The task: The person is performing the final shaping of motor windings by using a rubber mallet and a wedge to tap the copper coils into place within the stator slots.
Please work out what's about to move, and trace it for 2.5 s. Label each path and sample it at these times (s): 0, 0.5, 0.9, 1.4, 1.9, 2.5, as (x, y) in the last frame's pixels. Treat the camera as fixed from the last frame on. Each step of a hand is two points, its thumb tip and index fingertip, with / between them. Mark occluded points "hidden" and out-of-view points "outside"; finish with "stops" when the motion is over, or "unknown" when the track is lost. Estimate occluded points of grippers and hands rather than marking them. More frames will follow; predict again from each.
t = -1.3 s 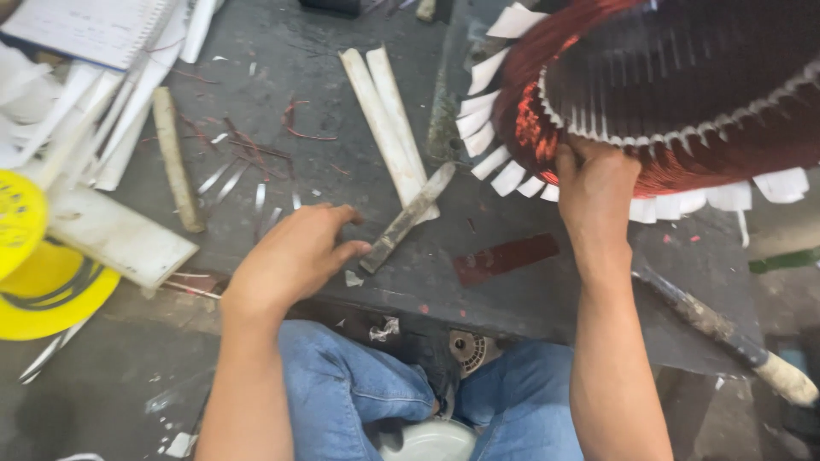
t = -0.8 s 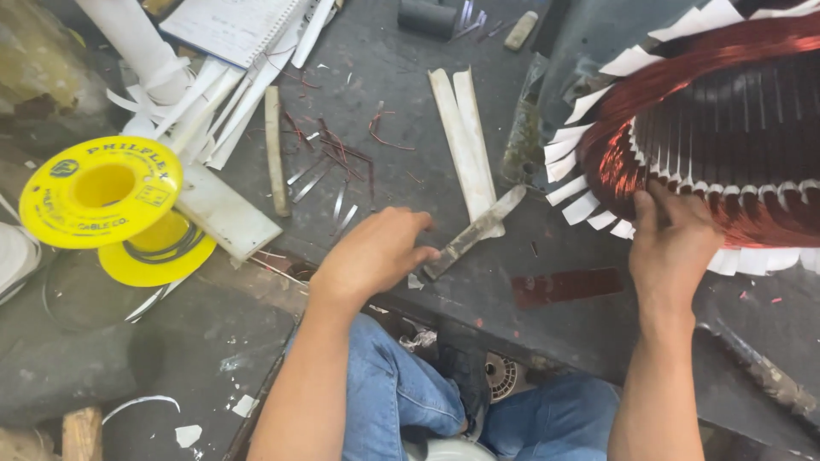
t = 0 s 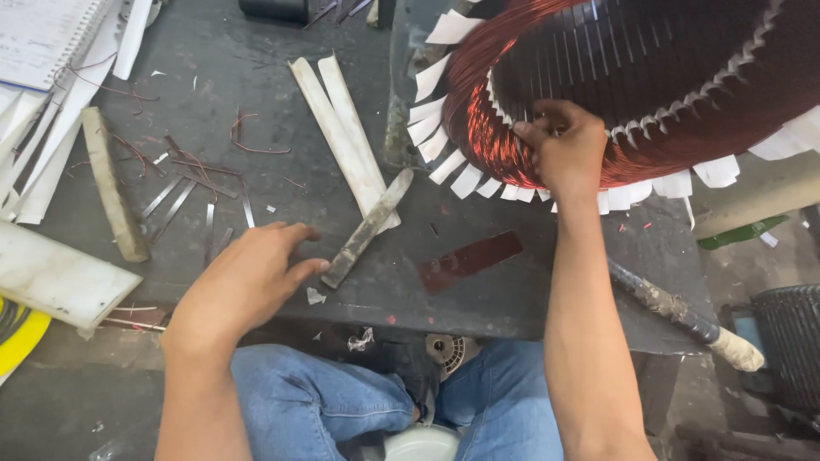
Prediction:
flat reddish-brown wedge: (470, 260) (470, 260) (470, 260) (470, 260) (488, 252) (533, 182)
black rubber mallet with taped wooden handle: (653, 298) (653, 298) (653, 298) (653, 298) (657, 303) (655, 318)
left hand: (320, 261)/(314, 235) (311, 260)/(304, 237) (316, 251)/(307, 235) (268, 233)/(260, 223) (489, 268)/(471, 249) (530, 162)/(541, 176)
right hand: (519, 125)/(535, 107) (521, 125)/(528, 112) (519, 116)/(527, 112) (611, 247)/(609, 236) (602, 280)/(617, 260) (607, 322)/(616, 291)

